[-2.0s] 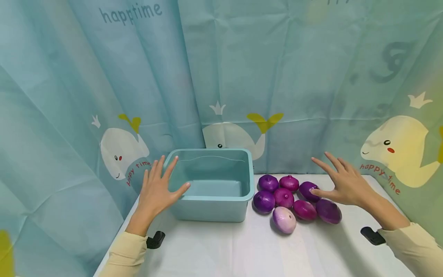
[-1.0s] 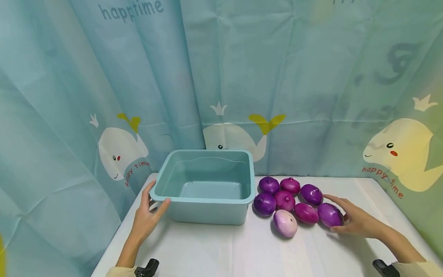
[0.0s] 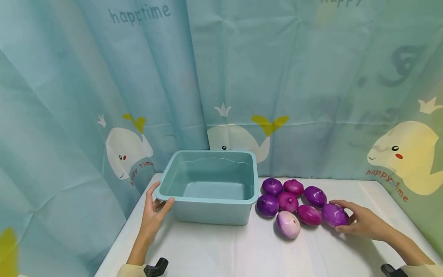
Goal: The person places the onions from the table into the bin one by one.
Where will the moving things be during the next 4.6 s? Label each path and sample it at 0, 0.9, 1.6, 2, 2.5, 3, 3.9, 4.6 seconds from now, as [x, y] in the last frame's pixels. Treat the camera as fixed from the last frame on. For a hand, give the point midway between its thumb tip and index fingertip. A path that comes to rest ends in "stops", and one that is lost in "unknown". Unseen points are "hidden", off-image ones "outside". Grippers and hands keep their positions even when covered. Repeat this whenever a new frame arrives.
purple onion: [335, 215] [329, 176] [317, 154] [302, 146] [263, 145] [232, 150] [218, 159] [220, 191]
right hand: [333, 216] [327, 178] [315, 156] [299, 147] [261, 146] [229, 152] [216, 161] [217, 157]

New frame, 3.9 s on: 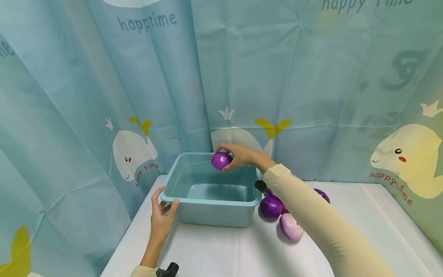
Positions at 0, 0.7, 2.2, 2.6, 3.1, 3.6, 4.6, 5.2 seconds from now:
purple onion: [222, 161] [223, 193] stops
purple onion with pale underside: [321, 196] [321, 196] [321, 196] [321, 196] [319, 198] [319, 199] [320, 165] [312, 152]
right hand: [219, 163] [221, 159] [315, 192] [318, 196] [317, 198] [316, 199] [318, 166] [310, 151]

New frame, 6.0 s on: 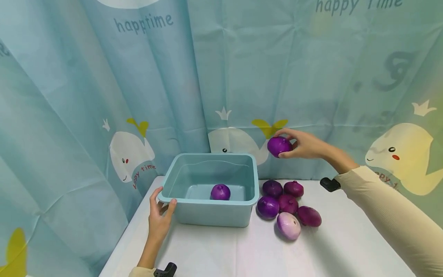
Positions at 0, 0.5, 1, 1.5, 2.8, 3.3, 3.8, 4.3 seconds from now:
purple onion with pale underside: [280, 147] [247, 151] [228, 155] [222, 162] [238, 191] stops
right hand: [277, 148] [245, 152] [225, 156] [220, 164] [247, 157] [283, 172] [305, 198] [309, 215]

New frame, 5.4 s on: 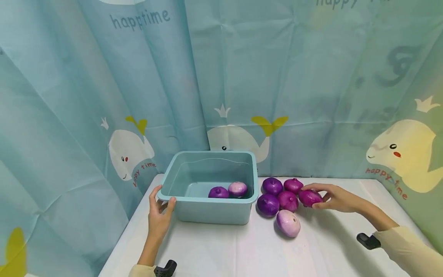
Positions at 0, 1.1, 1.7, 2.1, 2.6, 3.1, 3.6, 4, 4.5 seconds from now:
magenta onion: [310, 199] [281, 145] [225, 152] [211, 164] [211, 167] [200, 191] stops
right hand: [308, 199] [279, 147] [224, 153] [209, 165] [208, 168] [209, 164] [232, 153] [260, 157] [281, 165]

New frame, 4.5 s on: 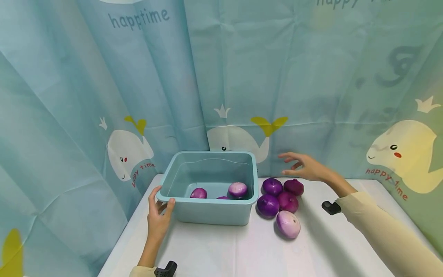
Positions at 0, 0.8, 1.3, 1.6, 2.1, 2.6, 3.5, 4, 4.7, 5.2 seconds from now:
magenta onion: [293, 187] [293, 187] [294, 187] [294, 187] [296, 187] [298, 170] [299, 153] [281, 152] [239, 155] [219, 161]
right hand: [281, 166] [295, 184] [294, 186] [294, 186] [295, 186] [299, 169] [300, 153] [281, 151] [237, 153] [217, 159]

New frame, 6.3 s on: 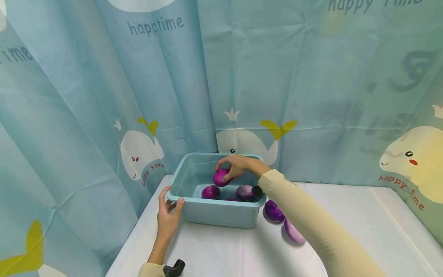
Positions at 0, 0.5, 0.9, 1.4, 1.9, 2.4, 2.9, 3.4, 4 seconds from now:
magenta onion: [222, 178] [230, 186] stops
right hand: [219, 177] [214, 175] [220, 171] [257, 164] [292, 177] [300, 192] [297, 202] stops

